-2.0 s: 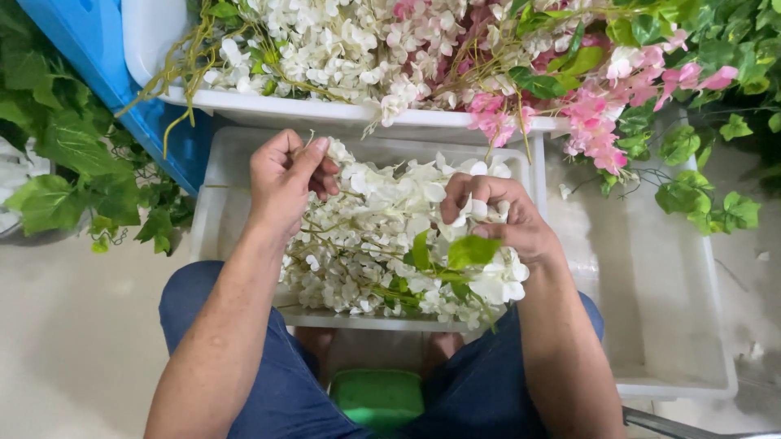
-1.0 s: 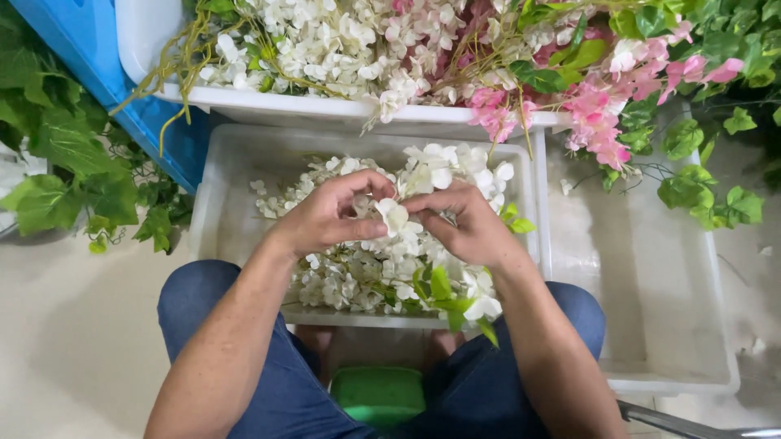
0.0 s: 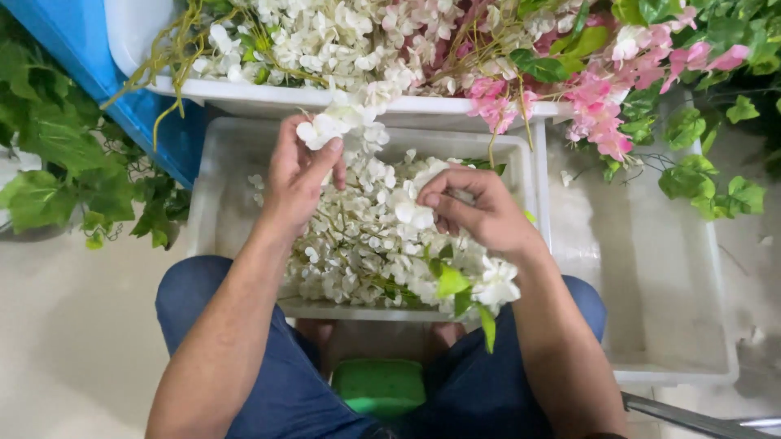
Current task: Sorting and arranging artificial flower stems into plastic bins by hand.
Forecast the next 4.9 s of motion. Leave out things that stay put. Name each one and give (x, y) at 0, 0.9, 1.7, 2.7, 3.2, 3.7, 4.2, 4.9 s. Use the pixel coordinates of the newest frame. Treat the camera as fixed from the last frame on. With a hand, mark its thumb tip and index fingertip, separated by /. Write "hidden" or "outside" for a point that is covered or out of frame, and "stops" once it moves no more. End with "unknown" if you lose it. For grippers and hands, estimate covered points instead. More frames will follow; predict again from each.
white artificial wisteria stem: (415, 207) (430, 189) (421, 182) (399, 145) (378, 145) (343, 138) (477, 125) (456, 109)
left hand: (336, 142)/(323, 127) (360, 173)/(365, 187) (359, 202)/(356, 216) (326, 184)/(323, 200) (307, 165)/(303, 190) (263, 124)/(286, 137) (391, 198)/(373, 128) (352, 201)/(352, 217)
right hand: (430, 199)/(421, 208) (469, 167)/(470, 164) (503, 168)/(504, 150) (401, 202)/(452, 123) (405, 262)/(394, 221) (356, 266)/(376, 234) (403, 187)/(401, 199) (431, 176)/(507, 165)

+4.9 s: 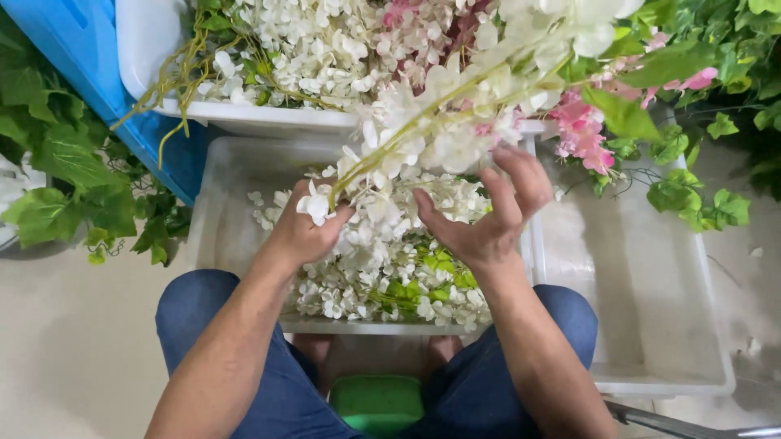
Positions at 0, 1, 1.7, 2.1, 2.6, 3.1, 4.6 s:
white artificial wisteria stem: (439, 122) (359, 240) (391, 223) (387, 218) (385, 218) (388, 215) hidden
pale pink artificial wisteria stem: (412, 46) (412, 46) (412, 46) (412, 46) (412, 46) (412, 46) outside
left hand: (343, 212)/(344, 228) (316, 247)/(332, 208) (369, 287)/(369, 226) (374, 282)/(370, 227) (362, 272)/(372, 226) (366, 269)/(373, 224) (467, 75)/(459, 59)
right hand: (416, 185)/(486, 172) (435, 270)/(417, 242) (419, 289)/(436, 221) (422, 287)/(427, 228) (419, 281)/(427, 236) (398, 260)/(427, 225) (452, 173)/(464, 138)

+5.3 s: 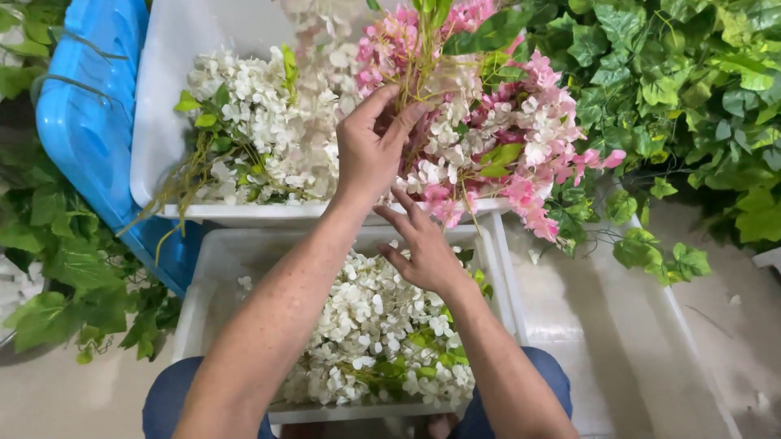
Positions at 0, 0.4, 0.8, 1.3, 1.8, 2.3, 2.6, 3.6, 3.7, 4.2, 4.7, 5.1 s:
pale pink artificial wisteria stem: (397, 79) (392, 103) (388, 169) (368, 156) (400, 185) (396, 197) (426, 198) (414, 251) (418, 254) (479, 264) (615, 301) (645, 332)
left hand: (417, 104)/(406, 90) (398, 114)/(400, 136) (342, 211)/(353, 227) (284, 225)/(313, 232) (303, 244)/(315, 270) (331, 261)/(336, 246) (377, 304)/(363, 251) (345, 317)/(358, 276) (335, 309)/(352, 263) (379, 238)/(382, 206) (532, 216)/(574, 192) (594, 244)/(649, 234)
right hand: (377, 246)/(373, 205) (394, 242)/(399, 242) (423, 228)/(424, 229) (375, 235)/(395, 213) (357, 280)/(359, 250) (370, 239)/(368, 245) (369, 270)/(368, 253) (417, 240)/(424, 238) (439, 249)/(428, 248) (497, 296)/(518, 265) (607, 338)/(647, 336) (631, 365)/(660, 374)

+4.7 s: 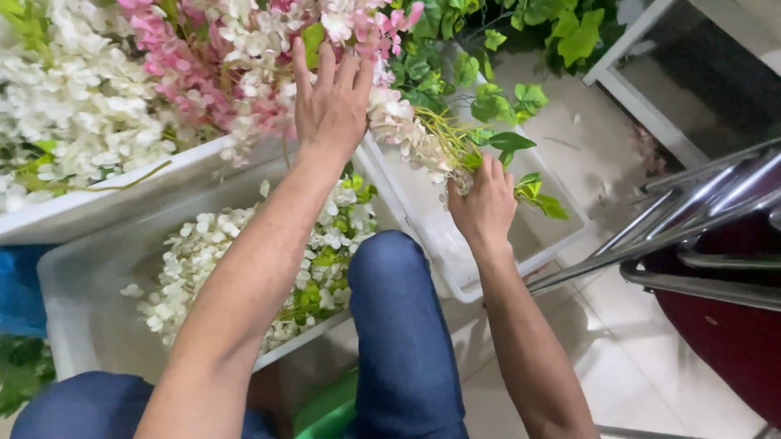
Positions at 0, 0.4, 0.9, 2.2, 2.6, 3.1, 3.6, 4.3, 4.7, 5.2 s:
pale pink artificial wisteria stem: (439, 144) (494, 155) (480, 184) (418, 183) stops
left hand: (348, 94)/(370, 53) (425, 104)/(463, 76) (433, 147)/(467, 126) (466, 181)/(474, 148) (457, 135)/(463, 91) (321, 128)/(301, 81) (286, 133)/(268, 99) (271, 136)/(263, 109) (274, 126)/(259, 99) (283, 139)/(269, 104)
right hand: (451, 181)/(479, 166) (486, 197)/(510, 195) (471, 219)/(479, 221) (467, 199)/(493, 170) (461, 153)/(494, 108) (328, 137)/(336, 71) (311, 164)/(311, 114) (295, 139)/(298, 123) (317, 140)/(303, 138) (322, 143)/(306, 143)

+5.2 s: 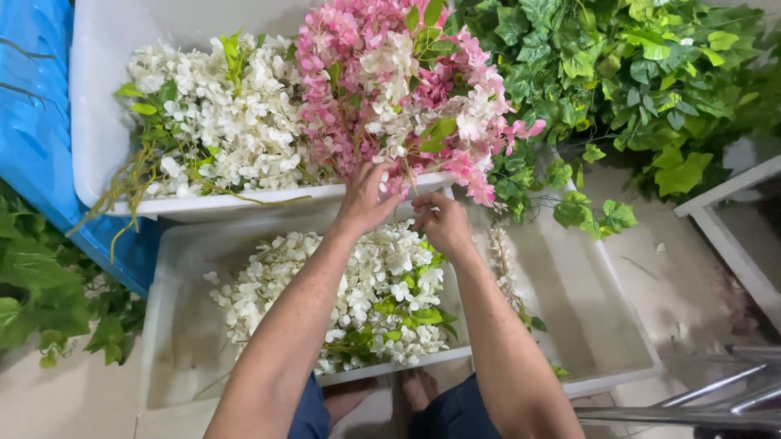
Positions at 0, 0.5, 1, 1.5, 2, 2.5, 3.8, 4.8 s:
pale pink artificial wisteria stem: (397, 98) (390, 93) (398, 118) (411, 146) (386, 129) (393, 177) (503, 143) (441, 165)
left hand: (396, 199)/(395, 169) (400, 191)/(400, 168) (405, 203)/(409, 193) (409, 244)/(414, 237) (409, 189)/(388, 159) (411, 195)/(413, 207) (379, 198)/(376, 173) (377, 203)/(354, 205)
right hand: (428, 212)/(414, 208) (420, 213)/(421, 185) (408, 212)/(418, 187) (423, 199)/(424, 191) (392, 234)/(388, 214) (391, 215)/(408, 182) (517, 169)/(519, 160) (459, 192)/(465, 174)

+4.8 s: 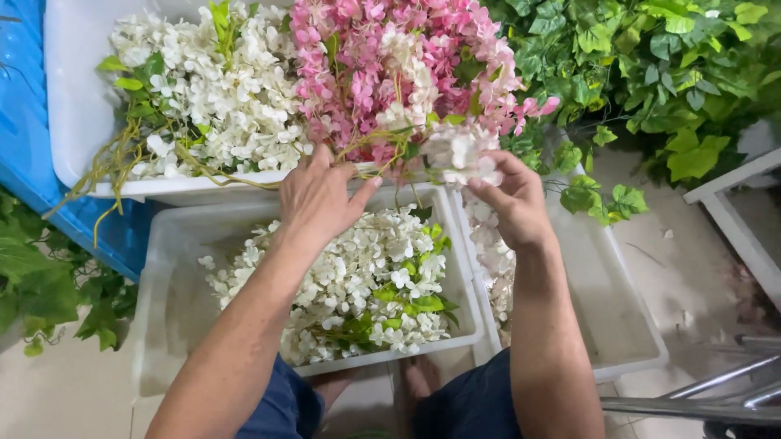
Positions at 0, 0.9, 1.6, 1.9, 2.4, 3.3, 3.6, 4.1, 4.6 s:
pale pink artificial wisteria stem: (445, 146) (474, 184) (453, 171) (433, 164) (441, 147) (490, 153) (505, 167) (492, 131) (410, 216)
left hand: (376, 188)/(351, 190) (353, 162)/(311, 188) (345, 153)/(304, 188) (329, 144)/(291, 182) (296, 119)/(274, 179) (445, 282)/(408, 194) (444, 256)/(425, 191) (416, 231)/(407, 200) (383, 222)/(406, 198)
right hand: (466, 176)/(473, 157) (555, 181)/(540, 174) (484, 182)/(488, 161) (453, 197)/(438, 194) (479, 238)/(473, 157) (498, 170)/(448, 156) (497, 170)/(448, 160) (463, 188)/(575, 151) (439, 244)/(443, 177)

